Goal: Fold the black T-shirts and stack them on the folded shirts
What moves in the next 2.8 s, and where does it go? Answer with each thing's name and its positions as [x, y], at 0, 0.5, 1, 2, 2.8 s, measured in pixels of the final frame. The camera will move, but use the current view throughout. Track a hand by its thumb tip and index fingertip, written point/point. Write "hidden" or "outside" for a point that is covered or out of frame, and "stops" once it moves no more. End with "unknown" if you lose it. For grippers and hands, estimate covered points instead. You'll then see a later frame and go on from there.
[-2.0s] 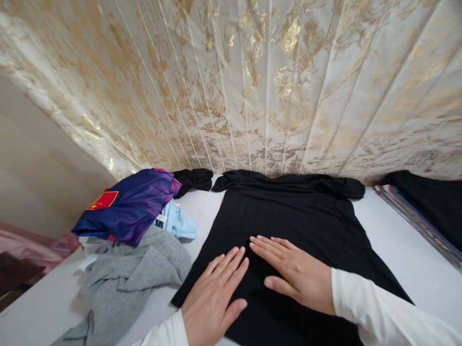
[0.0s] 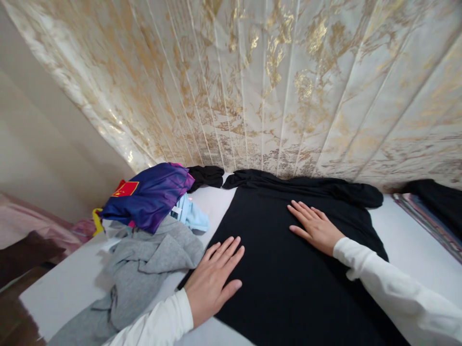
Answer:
plain black T-shirt: [292, 250] [296, 239] [295, 250] [295, 254] [299, 243]
left hand: [241, 281]/[247, 249] [311, 345]/[323, 331] outside/[347, 323] outside outside
right hand: [288, 232]/[284, 211] [318, 323]/[298, 273] [357, 255]/[340, 225] [352, 253]/[339, 230] [373, 282]/[342, 253]

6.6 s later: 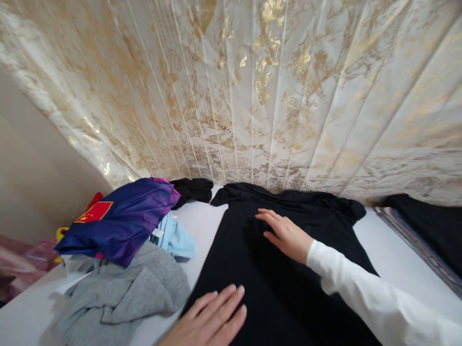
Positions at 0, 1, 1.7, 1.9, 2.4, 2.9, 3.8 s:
plain black T-shirt: [282, 264] [294, 288] [296, 287] [299, 294] [301, 302] [298, 293] [299, 291]
right hand: [266, 234]/[256, 220] [353, 323]/[340, 275] outside/[332, 291] outside/[331, 331] outside/[262, 340] [241, 316]/[223, 298] [234, 310]/[225, 276]

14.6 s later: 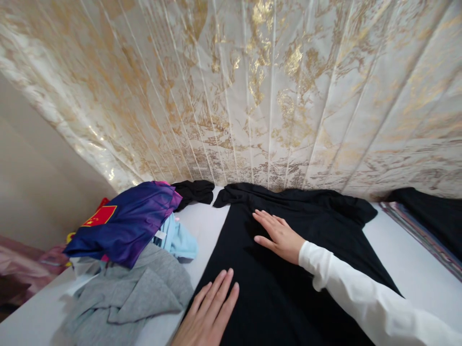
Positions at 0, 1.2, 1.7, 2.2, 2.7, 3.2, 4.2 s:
plain black T-shirt: [289, 264] [288, 267] [281, 267] [291, 269] [299, 283] [303, 298] [305, 322]
right hand: [255, 236]/[253, 215] [359, 226]/[374, 236] [347, 214]/[356, 218] [364, 236]/[357, 225] outside outside outside

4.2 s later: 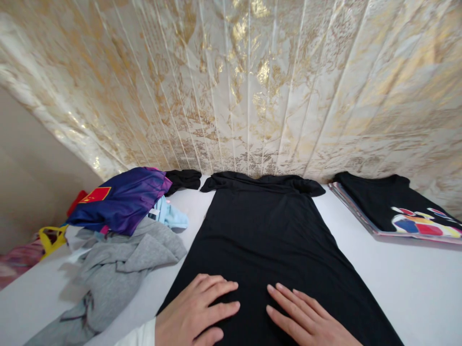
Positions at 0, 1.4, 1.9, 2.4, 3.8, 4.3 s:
plain black T-shirt: [263, 245] [264, 232] [257, 215] [262, 221] [265, 226] [263, 225]
left hand: [224, 330]/[242, 310] [216, 284]/[233, 254] unknown
right hand: [293, 345]/[269, 306] [336, 256]/[319, 245] [304, 185]/[307, 186] [312, 183]/[309, 183] stops

